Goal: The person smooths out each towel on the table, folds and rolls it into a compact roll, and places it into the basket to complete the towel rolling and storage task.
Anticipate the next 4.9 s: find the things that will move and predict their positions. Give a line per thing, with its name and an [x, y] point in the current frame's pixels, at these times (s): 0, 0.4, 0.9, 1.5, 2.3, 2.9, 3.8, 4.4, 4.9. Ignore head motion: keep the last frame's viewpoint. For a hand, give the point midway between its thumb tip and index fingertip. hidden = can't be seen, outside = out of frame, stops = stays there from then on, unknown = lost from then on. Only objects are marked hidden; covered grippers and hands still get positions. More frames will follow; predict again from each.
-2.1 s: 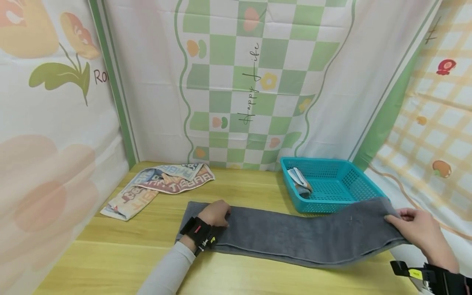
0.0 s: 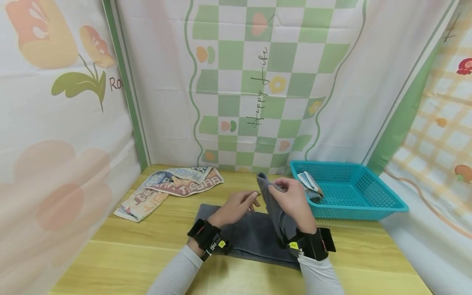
gray towel: [265, 234] [250, 234] [251, 232] [253, 222] [241, 228] [244, 231] [246, 226] [249, 221] [251, 216]
left hand: [267, 196] [256, 199] [247, 206] [251, 190] [210, 205] [220, 218] [240, 218] [247, 212] [253, 217]
right hand: [278, 187] [249, 201] [250, 211] [279, 215] [277, 231] [278, 235] [278, 241] [274, 241] [267, 239]

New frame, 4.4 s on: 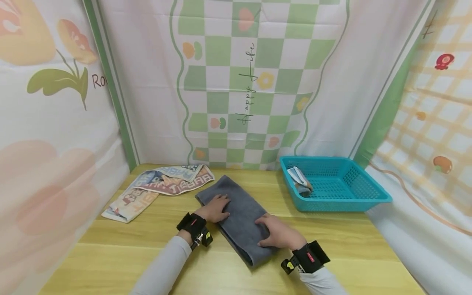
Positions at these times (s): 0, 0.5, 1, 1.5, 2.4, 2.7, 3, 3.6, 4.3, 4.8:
gray towel: [240, 217] [243, 212] [245, 208] [245, 202] [245, 203] [244, 203] [242, 204] [241, 204] [235, 208] [239, 212]
left hand: [238, 208] [244, 213] [247, 211] [249, 237] [249, 231] [249, 230] [243, 227] [247, 224] [242, 218] [246, 224]
right hand: [265, 236] [258, 233] [255, 230] [254, 230] [259, 228] [256, 224] [256, 229] [254, 219] [249, 220] [247, 216]

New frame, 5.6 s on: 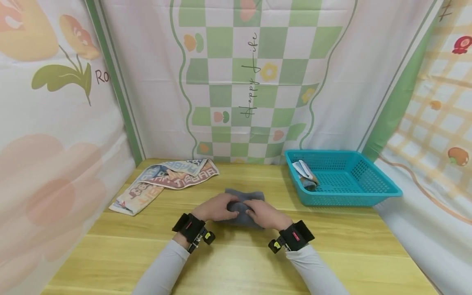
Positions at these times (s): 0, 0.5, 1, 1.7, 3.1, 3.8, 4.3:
gray towel: [242, 209] [245, 222] [239, 213] [231, 221] [323, 147] [324, 169] [321, 172]
left hand: [248, 209] [246, 226] [247, 212] [246, 214] [209, 190] [205, 189] [202, 188]
right hand: [252, 209] [252, 211] [248, 215] [245, 222] [334, 154] [341, 170] [331, 173]

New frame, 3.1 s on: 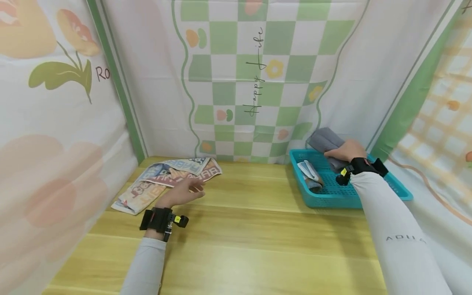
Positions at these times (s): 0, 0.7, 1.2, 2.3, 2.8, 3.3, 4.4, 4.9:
gray towel: [330, 147] [330, 170] [327, 173] [332, 177] stops
striped RABBIT print towel: [165, 175] [165, 175] [165, 175] [167, 177] [175, 180] [178, 179] [213, 207] [216, 206]
left hand: [211, 190] [208, 190] [205, 188] [158, 191] [161, 195] [169, 179] [229, 191] [226, 189]
right hand: [341, 155] [348, 172] [337, 174] [287, 166] [290, 172] [270, 184] [248, 196] [256, 199]

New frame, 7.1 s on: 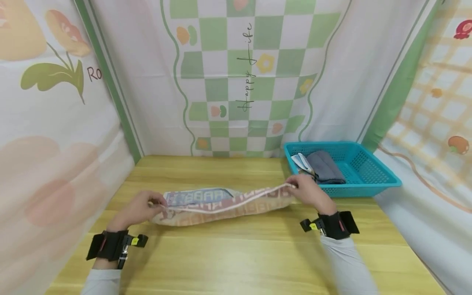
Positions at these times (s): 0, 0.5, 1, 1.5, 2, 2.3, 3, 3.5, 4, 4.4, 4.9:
striped RABBIT print towel: [221, 206] [224, 225] [227, 221] [236, 211] [237, 210] [236, 210] [235, 220] [236, 215] [237, 208] [238, 205] [240, 201]
left hand: [171, 210] [179, 219] [198, 207] [209, 198] [206, 194] [205, 188] [198, 191] [194, 182] [191, 177] [190, 173] [190, 172]
right hand: [292, 189] [289, 213] [270, 200] [282, 197] [282, 201] [284, 184] [287, 193] [286, 185] [294, 177] [301, 174] [304, 174]

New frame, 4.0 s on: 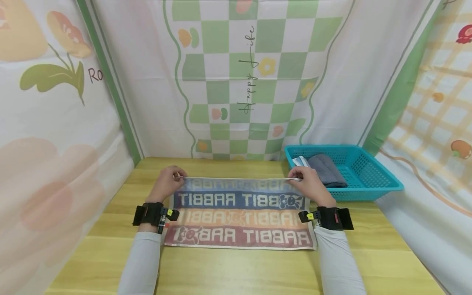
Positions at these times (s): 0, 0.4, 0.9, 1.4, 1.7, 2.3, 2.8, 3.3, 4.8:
striped RABBIT print towel: [237, 211] [239, 208] [241, 205] [241, 213] [241, 220] [238, 220] [238, 222] [244, 222] [274, 219]
left hand: [191, 180] [190, 175] [190, 175] [188, 192] [186, 208] [182, 230] [195, 215] [205, 215] [236, 211]
right hand: [296, 181] [302, 177] [305, 178] [310, 193] [313, 205] [310, 234] [297, 222] [303, 227] [339, 217]

